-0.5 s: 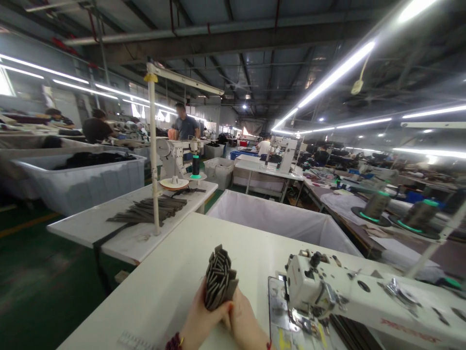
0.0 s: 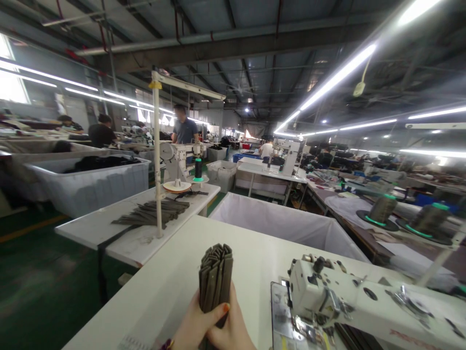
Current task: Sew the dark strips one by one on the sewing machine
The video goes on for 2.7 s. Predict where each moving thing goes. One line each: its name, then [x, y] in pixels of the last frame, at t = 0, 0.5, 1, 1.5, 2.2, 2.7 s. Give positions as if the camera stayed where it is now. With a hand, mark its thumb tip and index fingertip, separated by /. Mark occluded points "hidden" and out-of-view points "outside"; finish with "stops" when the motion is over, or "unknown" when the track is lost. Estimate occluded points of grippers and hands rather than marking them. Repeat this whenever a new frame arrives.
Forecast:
bundle of dark olive fabric strips: [215, 297] [212, 314] [218, 318] [228, 303] [215, 307] [216, 268]
left hand: [227, 302]/[222, 281] [221, 299]/[226, 286] [227, 307]/[225, 279] [229, 320]/[223, 283] [223, 290]/[223, 271] [192, 256]/[195, 253]
right hand: [208, 318]/[219, 272] [201, 327]/[214, 283] [207, 312]/[220, 282] [212, 319]/[224, 286] [211, 297]/[214, 280] [210, 261]/[212, 258]

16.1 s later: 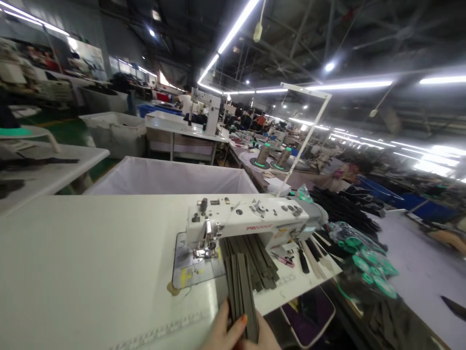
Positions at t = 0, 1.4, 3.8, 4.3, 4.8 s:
bundle of dark olive fabric strips: [241, 299] [249, 257] [241, 263] stops
dark olive fabric strip: hidden hidden [196, 304] [196, 294] [198, 276]
left hand: [242, 315]/[240, 290] [240, 256]/[235, 246] [187, 276]/[196, 262] [187, 276]/[195, 260] [188, 274]/[194, 257]

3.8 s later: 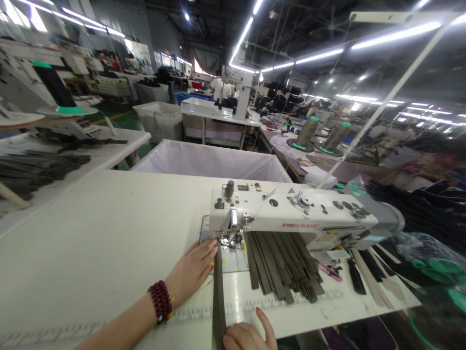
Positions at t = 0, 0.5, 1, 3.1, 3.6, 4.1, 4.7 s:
dark olive fabric strip: [218, 297] [219, 285] [222, 267] [183, 235] [204, 312] [219, 289] [219, 286]
left hand: [211, 263]/[221, 250] [210, 263]/[220, 248] [212, 261]/[219, 244] [180, 235]/[175, 243] [211, 280]/[210, 274] [209, 269]/[219, 251] [209, 266]/[219, 251]

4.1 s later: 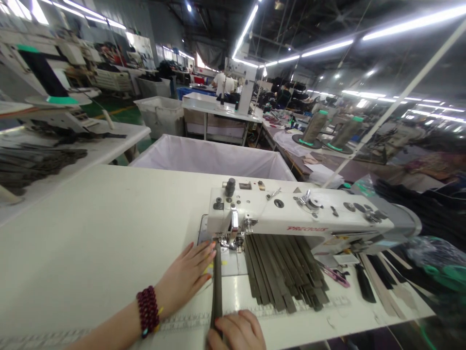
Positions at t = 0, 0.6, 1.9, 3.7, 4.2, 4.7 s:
dark olive fabric strip: [217, 295] [217, 292] [218, 246] [169, 246] stops
dark olive fabric strip: hidden hidden hidden [213, 300] [215, 298] [218, 289]
left hand: [208, 271]/[219, 253] [207, 269]/[219, 252] [210, 264]/[218, 247] [202, 278]/[220, 265] [205, 271]/[219, 254] [207, 267]/[218, 251]
right hand: [217, 334]/[210, 334] [223, 342]/[217, 335] [224, 258]/[222, 264] unknown

